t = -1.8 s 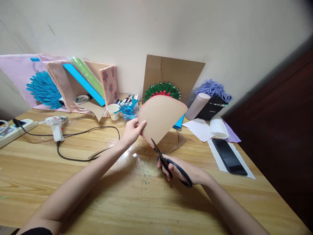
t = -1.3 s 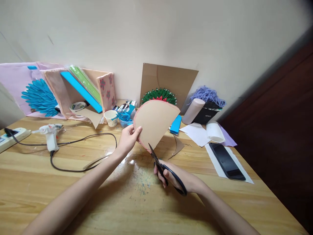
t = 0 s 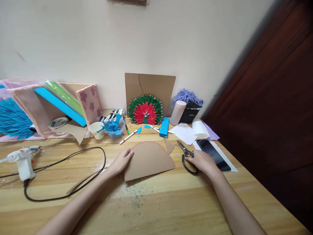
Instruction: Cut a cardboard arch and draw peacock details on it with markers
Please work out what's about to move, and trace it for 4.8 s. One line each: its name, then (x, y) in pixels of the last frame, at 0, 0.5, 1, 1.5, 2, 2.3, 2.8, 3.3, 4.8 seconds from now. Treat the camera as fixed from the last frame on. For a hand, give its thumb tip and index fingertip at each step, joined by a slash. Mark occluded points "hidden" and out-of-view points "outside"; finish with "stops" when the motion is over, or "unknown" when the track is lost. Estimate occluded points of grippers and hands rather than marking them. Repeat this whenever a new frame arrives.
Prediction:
white marker with red tip: (130, 136) (130, 136) (145, 154) (138, 177) (133, 176) (132, 174) (131, 172) (131, 171) (130, 155)
left hand: (135, 150)/(135, 155) (125, 144)/(124, 142) (135, 162)/(137, 166) (120, 157)/(124, 162) (122, 161)/(125, 169) (122, 161)/(125, 169) (122, 162)/(124, 169) (122, 162)/(125, 168) (124, 159)/(125, 162)
right hand: (186, 156)/(192, 160) (147, 137)/(145, 139) (135, 154)/(131, 155) (129, 175)/(131, 174) (131, 178)/(132, 178) (131, 177)/(132, 177) (131, 176)/(134, 176) (131, 178)/(135, 179) (139, 168)/(139, 162)

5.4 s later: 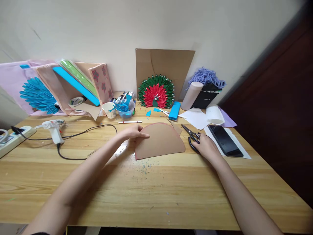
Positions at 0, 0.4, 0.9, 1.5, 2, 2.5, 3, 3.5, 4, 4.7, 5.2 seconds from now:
brown cardboard arch with red outline: (159, 140) (139, 107) (140, 116) (147, 122) (147, 122) (143, 118) (146, 123) (144, 125) (161, 130) (157, 131) (151, 118)
black scissors: (194, 137) (182, 135) (170, 142) (177, 140) (175, 142) (173, 141) (174, 142) (172, 142) (191, 133) (193, 131) (185, 137)
left hand: (150, 137)/(145, 136) (148, 120)/(146, 116) (154, 127)/(150, 123) (162, 136)/(162, 144) (159, 136)/(159, 138) (155, 132)/(156, 136) (163, 136)/(164, 146) (162, 136)/(163, 145) (154, 141)/(152, 143) (143, 126)/(136, 128) (137, 110)/(132, 116)
right hand: (193, 141)/(195, 139) (193, 129)/(173, 138) (176, 136)/(160, 143) (183, 136)/(164, 145) (179, 138)/(167, 145) (184, 139)/(163, 145) (182, 141)/(161, 147) (172, 139)/(163, 147) (185, 126)/(178, 132) (180, 131)/(182, 132) (191, 127)/(174, 140)

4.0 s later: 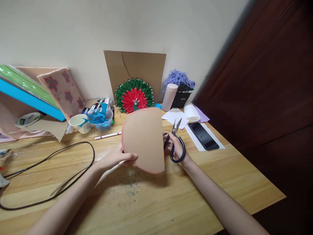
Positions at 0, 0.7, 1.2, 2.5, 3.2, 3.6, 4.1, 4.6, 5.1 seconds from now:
brown cardboard arch with red outline: (144, 140) (140, 142) (132, 130) (129, 129) (126, 131) (123, 131) (123, 133) (124, 134) (126, 136)
black scissors: (175, 138) (177, 136) (169, 145) (166, 149) (164, 151) (164, 152) (163, 152) (162, 150) (161, 150)
left hand: (137, 156)/(136, 158) (123, 140)/(116, 143) (113, 124)/(109, 131) (112, 123)/(113, 123) (111, 124)/(108, 130) (108, 123)/(103, 130) (108, 125)/(106, 129) (109, 127)/(109, 129) (110, 127)/(105, 133)
right hand: (168, 131)/(162, 138) (163, 137)/(166, 138) (173, 133)/(159, 148) (164, 149)/(164, 155) (162, 150)/(161, 157) (157, 155)/(161, 159) (157, 154)/(161, 159) (156, 152)/(162, 157) (158, 150)/(158, 157)

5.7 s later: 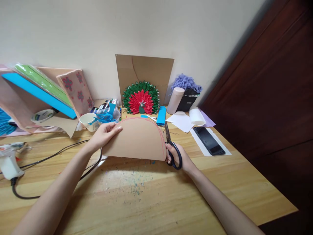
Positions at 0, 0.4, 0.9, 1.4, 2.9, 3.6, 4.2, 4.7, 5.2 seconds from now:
brown cardboard arch with red outline: (136, 140) (144, 132) (142, 128) (140, 128) (145, 133) (132, 121) (135, 123) (135, 124) (147, 145)
black scissors: (170, 146) (179, 140) (175, 142) (173, 146) (182, 136) (182, 136) (179, 139) (177, 138) (177, 142)
left hand: (123, 128)/(121, 132) (129, 134)/(129, 129) (126, 130)/(127, 127) (124, 128)/(125, 126) (127, 136)/(128, 133) (116, 128)/(115, 125) (117, 131)/(119, 128) (118, 132)/(118, 130) (127, 129)/(128, 126)
right hand: (166, 143)/(168, 156) (170, 139)/(171, 143) (179, 138)/(168, 145) (180, 143)/(168, 153) (178, 134)/(176, 139) (178, 134)/(176, 140) (175, 136)/(173, 142) (174, 137)/(171, 143) (168, 142)/(171, 146)

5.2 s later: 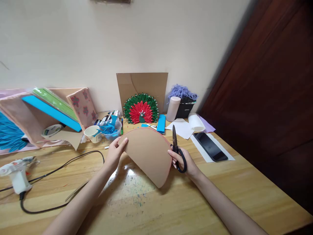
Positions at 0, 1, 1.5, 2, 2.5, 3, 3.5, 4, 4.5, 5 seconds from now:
brown cardboard arch with red outline: (148, 154) (141, 142) (141, 142) (141, 141) (142, 142) (142, 143) (143, 144) (143, 143) (140, 137) (146, 140)
black scissors: (176, 149) (170, 158) (170, 157) (170, 157) (172, 157) (171, 158) (171, 159) (171, 159) (171, 153) (176, 150)
left hand: (128, 139)/(129, 137) (147, 153)/(147, 151) (144, 150)/(144, 148) (143, 149)/(143, 146) (142, 150)/(142, 146) (141, 150)/(141, 147) (142, 151)/(142, 146) (140, 151)/(142, 147) (141, 148)/(143, 145) (132, 142)/(132, 137)
right hand: (168, 150)/(171, 154) (173, 157)/(164, 167) (176, 156)/(165, 165) (170, 158)/(167, 165) (168, 157)/(168, 164) (179, 158)/(164, 167) (170, 159)/(167, 166) (168, 161)/(167, 165) (171, 152)/(168, 161) (166, 150)/(170, 154)

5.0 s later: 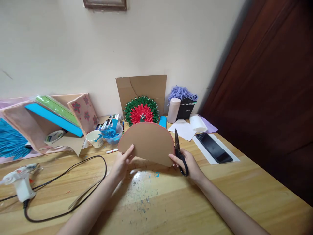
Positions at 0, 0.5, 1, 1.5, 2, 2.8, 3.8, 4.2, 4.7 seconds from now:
brown cardboard arch with red outline: (148, 143) (142, 140) (139, 139) (137, 138) (138, 138) (144, 160) (141, 165) stops
black scissors: (179, 153) (183, 148) (178, 151) (181, 149) (182, 149) (174, 162) (173, 167) stops
left hand: (133, 145)/(134, 140) (131, 149)/(131, 145) (128, 151)/(127, 147) (126, 149)/(126, 144) (121, 144)/(123, 144) (125, 146)/(122, 152) (123, 147)/(120, 153) stops
right hand: (168, 153)/(173, 157) (172, 148)/(175, 148) (173, 149)/(171, 152) (177, 146)/(174, 153) (179, 146)/(175, 152) (180, 159)/(172, 172) (172, 168)/(171, 174) (182, 166)/(172, 177) (170, 168)/(174, 173)

